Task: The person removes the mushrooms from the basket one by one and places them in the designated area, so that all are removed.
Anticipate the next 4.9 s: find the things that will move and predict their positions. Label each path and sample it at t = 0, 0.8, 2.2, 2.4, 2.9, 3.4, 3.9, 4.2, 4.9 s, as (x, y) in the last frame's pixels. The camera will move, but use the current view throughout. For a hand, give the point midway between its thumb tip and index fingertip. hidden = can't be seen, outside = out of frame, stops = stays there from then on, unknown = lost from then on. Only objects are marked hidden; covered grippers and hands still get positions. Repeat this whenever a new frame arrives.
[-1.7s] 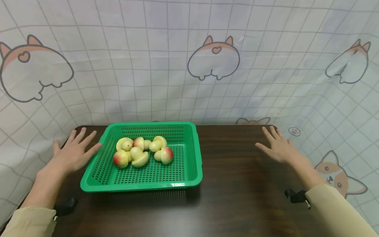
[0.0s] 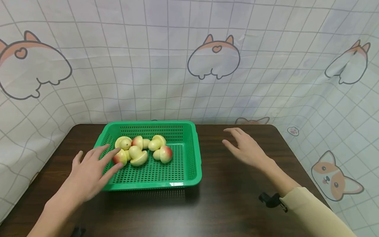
left hand: (124, 156) (135, 175) (135, 180) stops
right hand: (221, 135) (201, 136) (162, 145) (160, 146) (159, 148) (161, 148) stops

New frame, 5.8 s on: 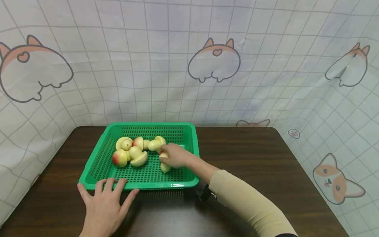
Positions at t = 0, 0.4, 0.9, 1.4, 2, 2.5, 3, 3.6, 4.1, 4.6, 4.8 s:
yellow toy mushroom with red-tipped cap: (165, 161) (163, 159) (163, 154) (171, 150) (184, 143) (195, 141) (205, 142) (214, 145) (216, 147) stops
right hand: (161, 155) (158, 153) (159, 149) (167, 144) (178, 138) (190, 136) (200, 136) (208, 139) (210, 142) stops

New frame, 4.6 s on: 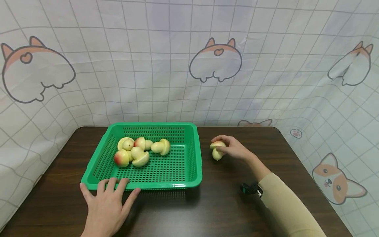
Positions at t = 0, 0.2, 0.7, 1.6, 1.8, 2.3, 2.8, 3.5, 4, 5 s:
right hand: (212, 144) (212, 144) (211, 142) (209, 141) (210, 141) (213, 140) (215, 136) (209, 126) (195, 125) (168, 137)

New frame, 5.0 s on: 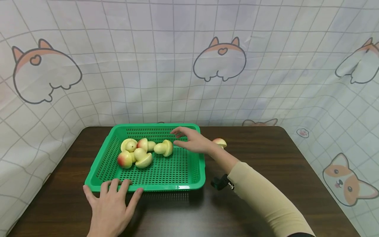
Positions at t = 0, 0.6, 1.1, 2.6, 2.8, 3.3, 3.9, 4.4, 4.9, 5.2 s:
yellow toy mushroom with red-tipped cap: (164, 148) (164, 148) (164, 148) (166, 152) (168, 154) (169, 155) (167, 152) (167, 146) (173, 141) (180, 139)
right hand: (172, 137) (166, 140) (163, 140) (163, 148) (164, 151) (164, 150) (162, 148) (163, 142) (168, 137) (175, 135)

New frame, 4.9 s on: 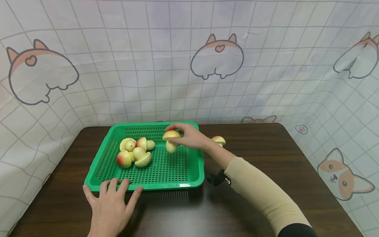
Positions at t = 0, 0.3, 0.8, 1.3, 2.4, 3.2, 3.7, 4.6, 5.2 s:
yellow toy mushroom with red-tipped cap: (172, 140) (178, 138) (187, 138) (198, 138) (225, 141) (236, 144) stops
right hand: (167, 136) (173, 133) (183, 133) (193, 133) (219, 136) (231, 138) stops

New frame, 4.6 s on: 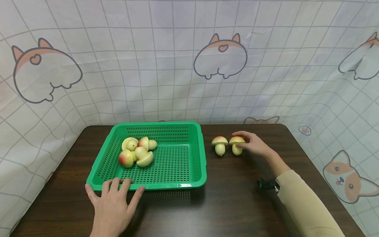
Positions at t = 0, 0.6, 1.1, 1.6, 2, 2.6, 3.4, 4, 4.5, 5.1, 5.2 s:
right hand: (231, 139) (231, 139) (233, 140) (235, 140) (232, 139) (232, 138) (231, 127) (213, 118) (189, 126) (168, 141) (165, 143)

